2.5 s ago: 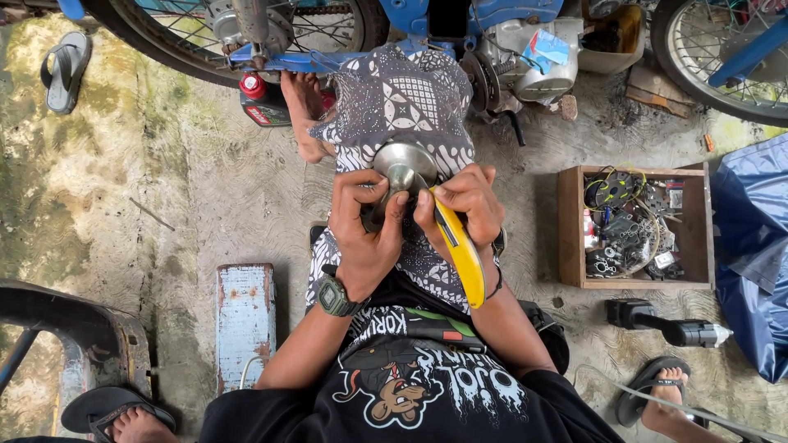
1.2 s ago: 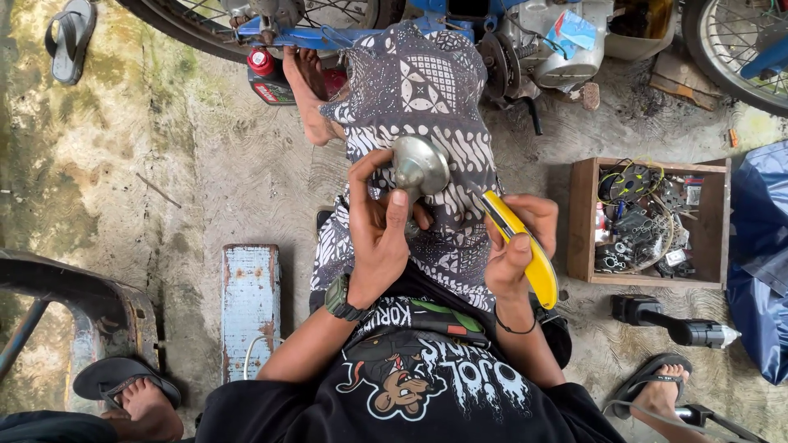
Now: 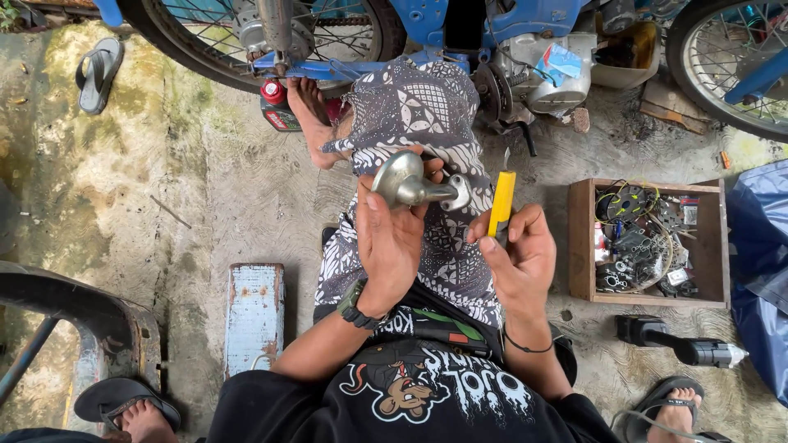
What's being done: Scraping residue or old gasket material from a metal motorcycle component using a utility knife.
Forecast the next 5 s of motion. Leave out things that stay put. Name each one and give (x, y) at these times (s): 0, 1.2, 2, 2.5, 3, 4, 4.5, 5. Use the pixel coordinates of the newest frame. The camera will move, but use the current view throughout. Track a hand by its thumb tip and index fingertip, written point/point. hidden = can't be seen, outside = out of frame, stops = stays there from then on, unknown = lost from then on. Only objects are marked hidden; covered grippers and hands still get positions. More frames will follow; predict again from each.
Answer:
silver metal elbow pipe with bell end and flange: (412, 187) (390, 205) (398, 205) (398, 213) (400, 210) (396, 228) stops
yellow utility knife: (501, 212) (451, 246) (456, 236) (446, 244) (434, 240) (444, 265) stops
left hand: (367, 194)/(393, 192) (340, 215)/(372, 189) (366, 191)/(383, 182) (372, 198)/(381, 201) (372, 194)/(380, 199) (363, 212)/(376, 214) stops
right hand: (485, 242)/(513, 241) (441, 248)/(440, 230) (451, 236)/(448, 215) (442, 248)/(440, 226) (430, 244)/(429, 224) (445, 271)/(446, 241) stops

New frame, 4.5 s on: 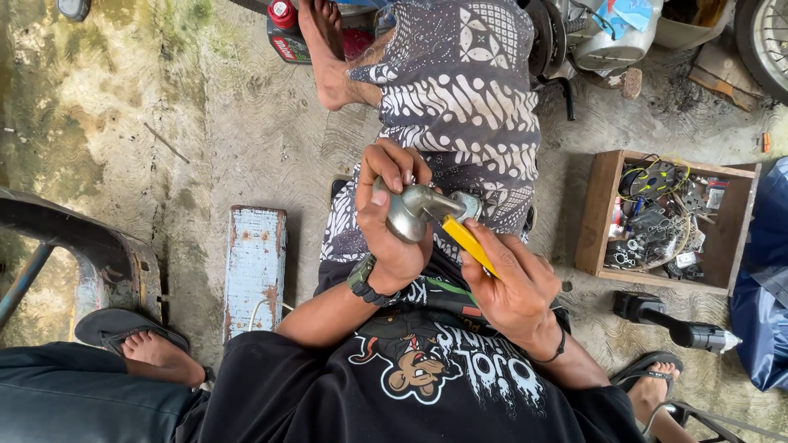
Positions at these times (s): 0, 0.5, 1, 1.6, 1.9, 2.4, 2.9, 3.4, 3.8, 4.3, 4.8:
left hand: (383, 184)/(396, 186) (383, 184)/(396, 186) (385, 186)/(397, 184) (382, 185)/(394, 185) (387, 187)/(399, 187) (392, 195)/(398, 192) stops

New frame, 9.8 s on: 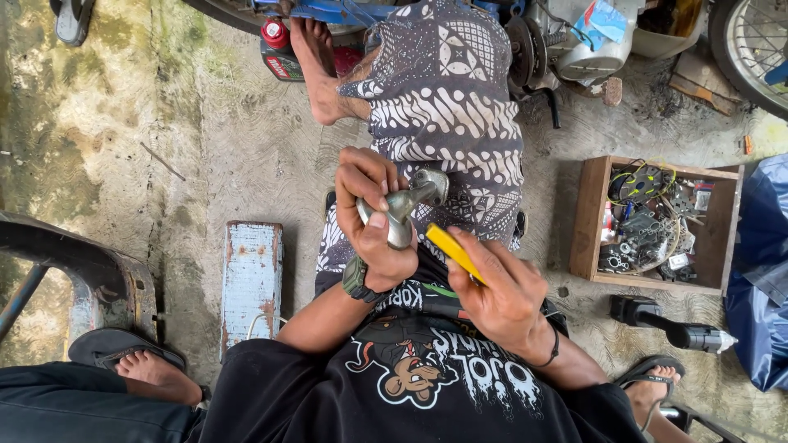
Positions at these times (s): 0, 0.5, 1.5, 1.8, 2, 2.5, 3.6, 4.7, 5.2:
yellow utility knife: (457, 253) (456, 253) (463, 257) (471, 247) (470, 247) (470, 250) (469, 251) (475, 250) (468, 259)
right hand: (450, 263)/(451, 231) (450, 264)/(450, 229) (454, 259)/(448, 234) (466, 250)/(459, 225) (464, 251)/(456, 228) (461, 252)/(454, 232) (461, 256)/(455, 233) (469, 251)/(459, 229) (460, 262)/(454, 239)

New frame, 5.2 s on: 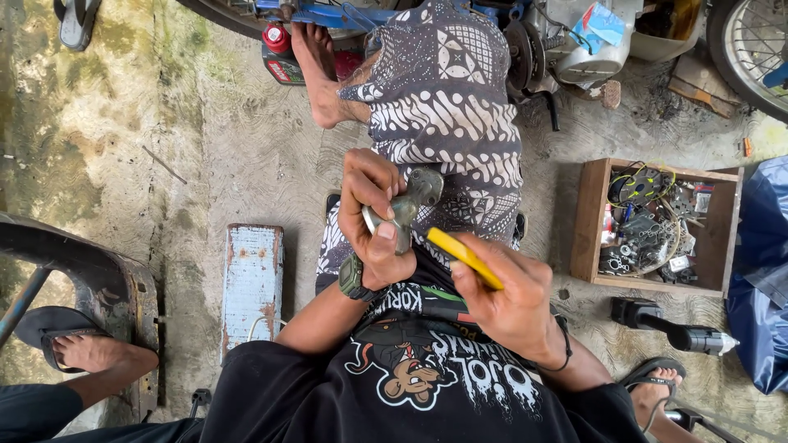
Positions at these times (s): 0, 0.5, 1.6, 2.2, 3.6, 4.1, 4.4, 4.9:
silver metal elbow pipe with bell end and flange: (405, 209) (402, 204) (404, 204) (403, 201) (403, 202) (400, 204) (405, 201) (429, 200)
yellow utility knife: (465, 257) (471, 251) (466, 257) (467, 257) (470, 257) (487, 245) (494, 195) (506, 193)
left hand: (390, 218)/(386, 212) (395, 222)/(390, 216) (397, 227)/(390, 219) (400, 234)/(391, 224) (402, 239)/(394, 230) (396, 233)/(385, 222) (360, 197)/(369, 186) (390, 190)/(423, 148)
right hand: (458, 261)/(451, 238) (465, 254)/(456, 230) (459, 259)/(452, 239) (461, 262)/(453, 241) (463, 261)/(456, 240) (482, 247)/(474, 227) (503, 199)/(487, 181) (510, 201)/(502, 175)

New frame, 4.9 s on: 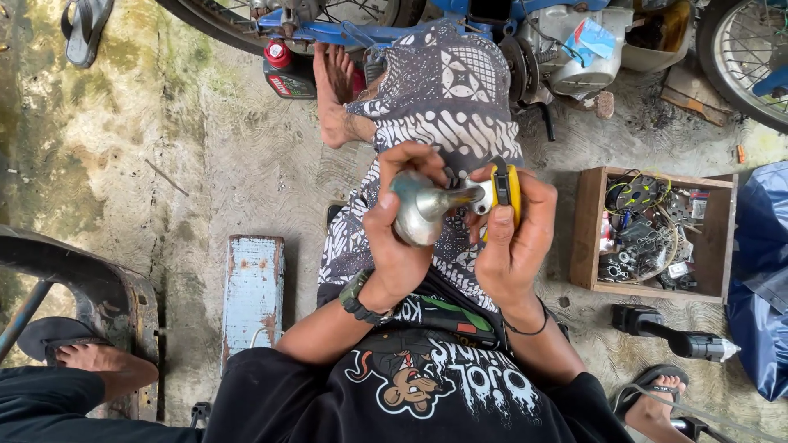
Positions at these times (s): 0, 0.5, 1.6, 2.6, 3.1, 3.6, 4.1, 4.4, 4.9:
silver metal elbow pipe with bell end and flange: (430, 204) (410, 187) (429, 172) (430, 168) (430, 167) (431, 168) (432, 167) (435, 168) (438, 168)
yellow utility knife: (505, 197) (491, 196) (486, 177) (480, 182) (476, 185) (478, 182) (477, 182) (475, 188) (473, 187)
left hand: (391, 194)/(424, 154) (361, 165)/(395, 164) (395, 162)/(409, 167) (400, 159)/(413, 160) (399, 159)/(412, 160) (402, 161)/(412, 161) (403, 164)/(413, 164) (406, 165)/(417, 163) (416, 167)/(423, 164)
right hand: (508, 205)/(500, 180) (489, 201)/(481, 180) (453, 169)/(461, 160) (451, 170)/(459, 165) (450, 173)/(458, 167) (449, 171)/(463, 166) (451, 169)/(465, 165) (447, 178)/(462, 172) (447, 180)/(461, 176)

